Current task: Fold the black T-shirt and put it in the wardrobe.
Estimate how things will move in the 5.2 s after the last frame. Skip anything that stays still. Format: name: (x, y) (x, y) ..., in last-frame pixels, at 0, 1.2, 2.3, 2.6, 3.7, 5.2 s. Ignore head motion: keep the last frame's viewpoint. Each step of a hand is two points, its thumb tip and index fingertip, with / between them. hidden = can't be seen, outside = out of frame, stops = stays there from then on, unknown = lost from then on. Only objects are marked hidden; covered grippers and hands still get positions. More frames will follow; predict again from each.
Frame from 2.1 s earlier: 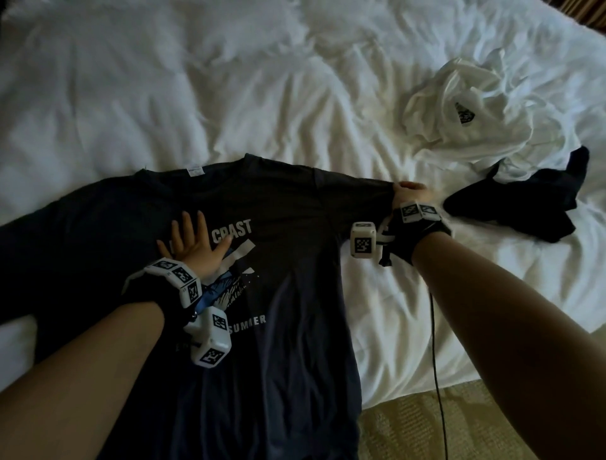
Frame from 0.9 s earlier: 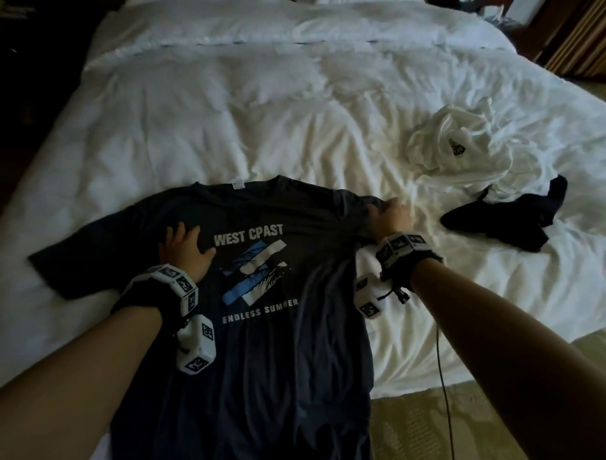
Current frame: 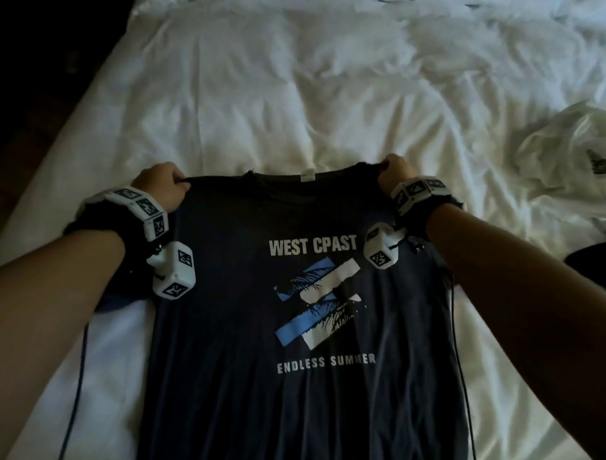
black printed T-shirt: (303, 322) (300, 312) (305, 320) (307, 317) (304, 304) (303, 332)
left hand: (190, 183)/(183, 180) (132, 216)/(107, 240) (233, 206)/(215, 181) (326, 240)/(303, 206) (330, 246)/(304, 210) (230, 316)/(209, 271)
right hand: (380, 171)/(380, 171) (283, 198)/(303, 180) (333, 229)/(351, 208) (451, 221)/(477, 227) (477, 206)/(480, 201) (375, 306)/(389, 265)

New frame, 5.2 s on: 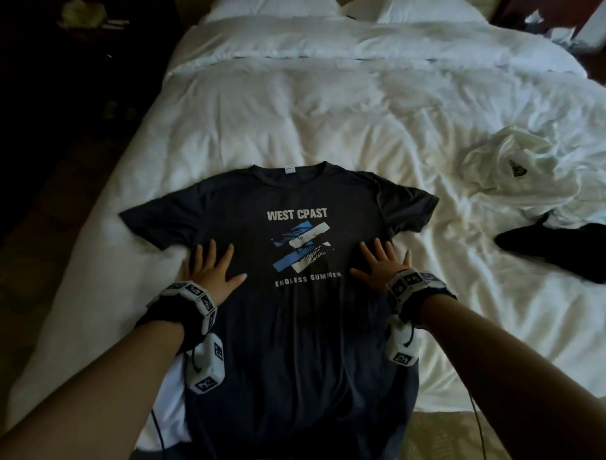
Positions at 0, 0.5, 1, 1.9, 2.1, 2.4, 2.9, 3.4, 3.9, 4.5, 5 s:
black printed T-shirt: (298, 289) (298, 291) (287, 295) (289, 303) (280, 303) (280, 304) (280, 299) (281, 292) (279, 291) (265, 297) (265, 297)
left hand: (245, 275)/(230, 245) (243, 275)/(232, 246) (280, 265)/(271, 239) (218, 235)/(219, 230) (163, 235)/(168, 230) (128, 249)/(135, 251) (142, 219)/(151, 230) (151, 230)/(154, 228) (147, 232)/(147, 227) (105, 245)/(117, 260) (154, 282)/(165, 299)
right hand: (350, 269)/(361, 243) (366, 252)/(376, 242) (407, 216)/(398, 226) (298, 156)/(296, 168) (241, 153)/(245, 167) (158, 180)/(168, 185) (210, 182)/(218, 185) (240, 183)/(240, 180) (242, 176)/(241, 174) (276, 210)/(278, 217) (322, 316)/(337, 325)

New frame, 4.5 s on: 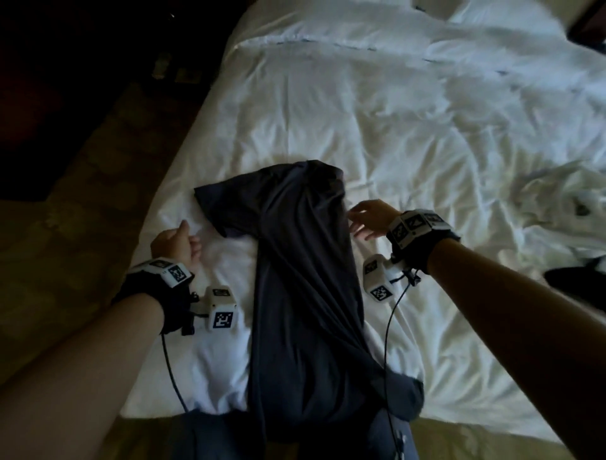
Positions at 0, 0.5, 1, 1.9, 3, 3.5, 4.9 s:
black printed T-shirt: (308, 285) (308, 285) (307, 298) (297, 327) (301, 291) (300, 290) (299, 263)
left hand: (184, 219)/(194, 235) (238, 265)/(246, 282) (208, 308)/(217, 328) (225, 318)/(228, 331) (266, 282)/(254, 288) (237, 227)/(240, 235) (210, 194)/(214, 187)
right hand: (346, 213)/(348, 221) (381, 322)/(391, 331) (372, 378)/(373, 369) (310, 321)/(306, 337) (342, 287)/(349, 287) (346, 243)/(342, 252) (335, 164)/(338, 161)

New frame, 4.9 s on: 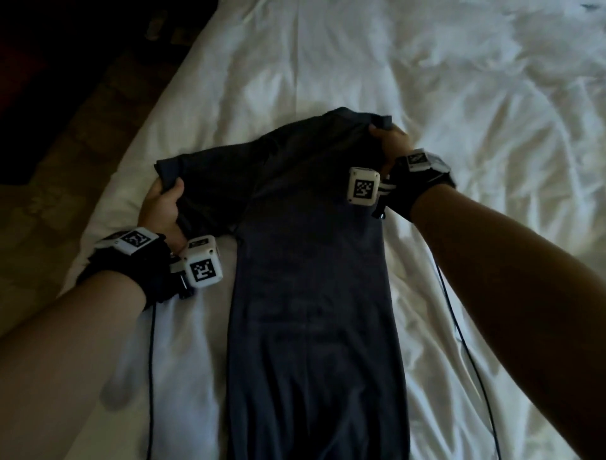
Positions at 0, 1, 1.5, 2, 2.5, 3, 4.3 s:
black printed T-shirt: (311, 275) (313, 304) (309, 298) (310, 291) (316, 316) (313, 381) (309, 362)
left hand: (184, 179)/(191, 168) (254, 174)/(241, 146) (256, 172)/(249, 169) (273, 153)/(279, 170) (251, 167)/(253, 156) (209, 285)/(230, 301) (261, 245)/(253, 229)
right hand: (363, 133)/(368, 129) (321, 194)/(335, 172) (353, 179)/(353, 175) (361, 150)/(363, 153) (407, 165)/(409, 149) (424, 312)/(405, 305) (369, 233)/(366, 221)

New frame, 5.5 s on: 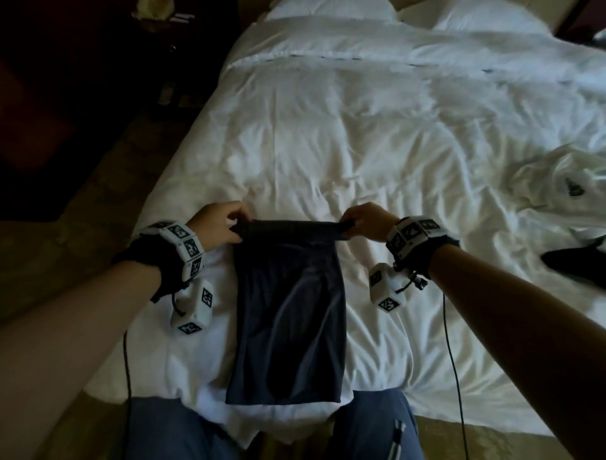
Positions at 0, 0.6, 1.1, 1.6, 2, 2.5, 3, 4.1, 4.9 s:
black printed T-shirt: (289, 304) (288, 310) (289, 314) (287, 315) (288, 319) (287, 321) (288, 323) (292, 327) (290, 311)
left hand: (239, 241)/(250, 223) (276, 251)/(265, 228) (262, 297)/(260, 236) (241, 311)/(234, 310) (250, 347)/(243, 344) (242, 355)/(241, 357) (222, 357)/(230, 361) (234, 393)/(235, 386) (241, 263)/(241, 275)
right hand: (346, 235)/(341, 228) (303, 270)/(305, 224) (313, 287)/(317, 233) (331, 308)/(349, 316) (328, 369)/(338, 346) (322, 397)/(325, 358) (366, 365)/(362, 362) (364, 396)/(375, 398) (342, 264)/(346, 273)

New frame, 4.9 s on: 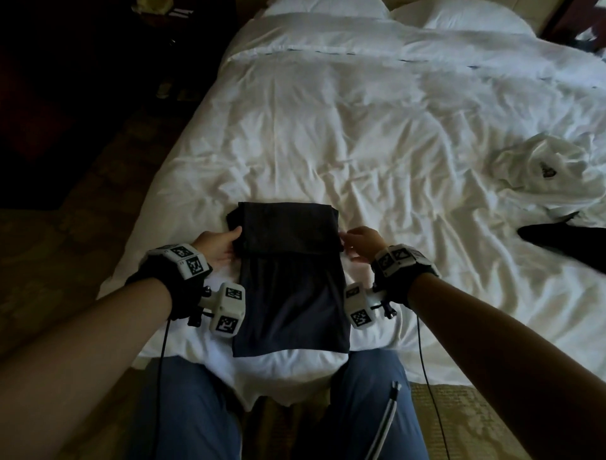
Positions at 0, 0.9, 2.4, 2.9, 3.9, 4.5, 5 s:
black printed T-shirt: (290, 275) (288, 244) (283, 283) (285, 285) (268, 249) outside hidden
left hand: (245, 230)/(244, 244) (251, 185)/(252, 176) (266, 303)/(266, 246) (247, 276)/(237, 231) (213, 226)/(214, 238) (76, 21)/(164, 94) unknown
right hand: (336, 233)/(340, 242) (330, 186)/(330, 175) (304, 306)/(292, 247) (305, 252)/(309, 243) (278, 242)/(278, 233) outside unknown

